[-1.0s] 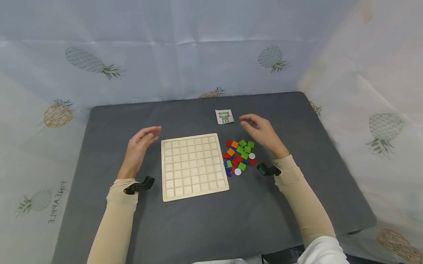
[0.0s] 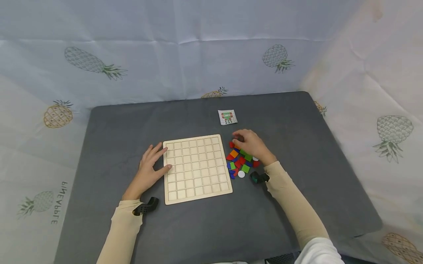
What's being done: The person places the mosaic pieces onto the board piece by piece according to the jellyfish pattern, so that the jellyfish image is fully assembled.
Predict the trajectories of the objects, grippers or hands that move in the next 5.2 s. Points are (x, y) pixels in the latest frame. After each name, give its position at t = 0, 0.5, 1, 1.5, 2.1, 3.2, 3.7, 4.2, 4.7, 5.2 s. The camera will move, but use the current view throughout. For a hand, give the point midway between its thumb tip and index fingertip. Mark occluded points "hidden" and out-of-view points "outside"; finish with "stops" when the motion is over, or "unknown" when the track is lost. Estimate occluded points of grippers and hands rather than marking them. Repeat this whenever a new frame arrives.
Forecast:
red quarter-circle mosaic piece: (231, 144) (232, 143) (232, 143) (232, 144) (227, 138) (214, 138) (209, 141) (203, 145) (205, 146) (208, 148)
right hand: (233, 139) (232, 143) (232, 145) (231, 145) (227, 139) (214, 135) (207, 139) (201, 142) (203, 143) (207, 145)

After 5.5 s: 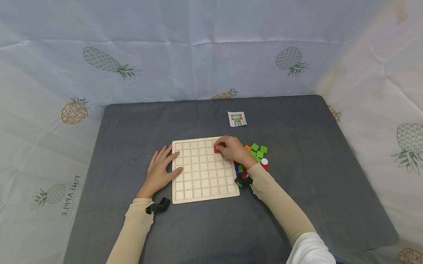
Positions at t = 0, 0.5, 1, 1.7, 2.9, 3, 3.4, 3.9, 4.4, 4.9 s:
green square mosaic piece: (255, 147) (255, 147) (255, 147) (255, 147) (255, 147) (255, 147) (255, 147) (255, 147) (253, 144) (246, 138)
right hand: (214, 148) (214, 148) (214, 144) (231, 140) (253, 145) (254, 145) (256, 147) (256, 147) (255, 144) (249, 137)

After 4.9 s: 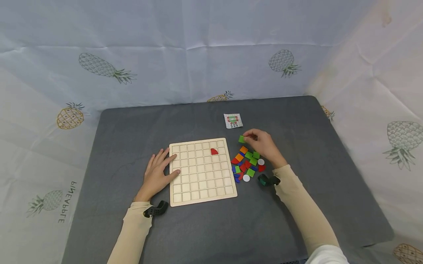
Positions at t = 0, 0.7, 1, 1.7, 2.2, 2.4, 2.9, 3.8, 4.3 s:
green square mosaic piece: (242, 139) (229, 139) (223, 138) (212, 139) (208, 147) (207, 149) (206, 151) stops
right hand: (245, 138) (232, 138) (225, 137) (213, 137) (207, 144) (207, 146) (206, 149) stops

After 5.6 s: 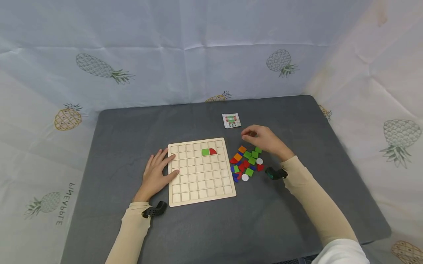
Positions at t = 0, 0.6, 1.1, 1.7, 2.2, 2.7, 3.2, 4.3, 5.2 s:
green square mosaic piece: (258, 150) (258, 150) (258, 149) (258, 149) (258, 149) (258, 149) (259, 149) (259, 148) (238, 137)
right hand: (243, 137) (257, 142) (259, 148) (257, 149) (257, 149) (257, 150) (258, 150) (260, 148) (241, 137)

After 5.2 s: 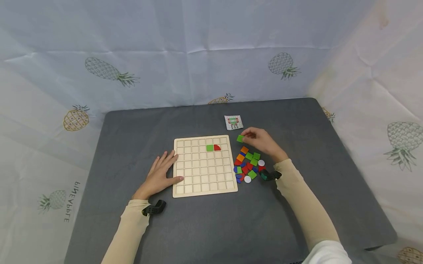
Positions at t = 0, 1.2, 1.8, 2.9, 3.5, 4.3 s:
green square mosaic piece: (240, 139) (208, 136) (203, 140) (202, 148) stops
right hand: (242, 138) (208, 135) (204, 140) (202, 147) (204, 143) (231, 141)

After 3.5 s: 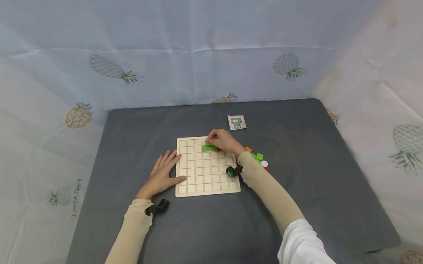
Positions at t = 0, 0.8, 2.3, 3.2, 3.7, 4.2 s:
green square mosaic piece: (260, 156) (260, 156) (259, 156) (259, 156) (256, 150) (241, 141)
right hand: (207, 143) (234, 141) (260, 154) (259, 158) (257, 150) (243, 141)

